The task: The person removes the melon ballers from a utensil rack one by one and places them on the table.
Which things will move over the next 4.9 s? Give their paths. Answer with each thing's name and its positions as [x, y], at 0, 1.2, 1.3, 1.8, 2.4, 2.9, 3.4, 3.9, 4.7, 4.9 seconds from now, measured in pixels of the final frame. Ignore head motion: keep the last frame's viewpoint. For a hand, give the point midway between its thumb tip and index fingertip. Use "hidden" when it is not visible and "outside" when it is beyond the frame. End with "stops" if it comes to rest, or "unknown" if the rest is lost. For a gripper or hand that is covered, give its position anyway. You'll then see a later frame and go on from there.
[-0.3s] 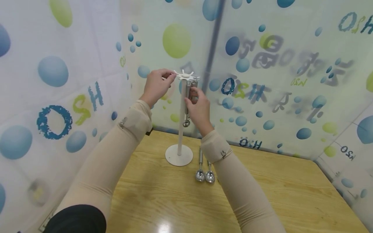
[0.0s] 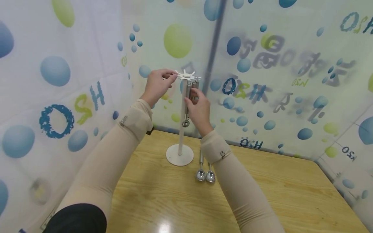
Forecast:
steel melon baller: [187, 103] [191, 105] [191, 107] [202, 115] [223, 131] [239, 146] [244, 155] [244, 162] [241, 166] [241, 166]
right hand: [184, 93] [187, 93] [187, 94] [196, 100] [220, 117] [235, 133] [240, 144] [239, 152] [236, 159] [237, 158]

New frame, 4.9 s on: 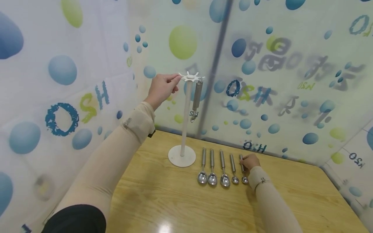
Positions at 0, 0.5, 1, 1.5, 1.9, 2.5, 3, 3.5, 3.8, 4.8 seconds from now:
small steel melon baller: [195, 100] [195, 100] [195, 100] [195, 100] [195, 100] [195, 100] [190, 104] [190, 106] stops
right hand: [239, 161] [237, 138] [206, 104] [195, 100] [197, 99] [191, 99] stops

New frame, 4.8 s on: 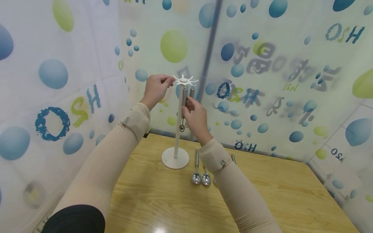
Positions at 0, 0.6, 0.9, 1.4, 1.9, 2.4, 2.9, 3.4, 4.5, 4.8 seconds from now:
small steel melon baller: [184, 108] [186, 110] [189, 112] [201, 117] [220, 127] [241, 144] [247, 159] [245, 165] [244, 168] [245, 168]
right hand: [181, 101] [183, 103] [187, 104] [199, 109] [218, 118] [239, 135] [245, 151] [244, 159] [243, 161] [237, 144]

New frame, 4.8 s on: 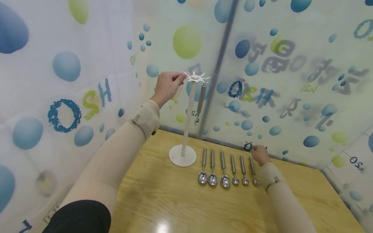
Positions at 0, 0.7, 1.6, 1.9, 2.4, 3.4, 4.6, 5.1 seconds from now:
small steel melon baller: [200, 104] [200, 105] [204, 106] [210, 110] [219, 118] [251, 137] [264, 171] [263, 172]
right hand: [246, 145] [201, 100] [203, 96] [207, 100] [218, 110] [249, 128] [262, 164] unknown

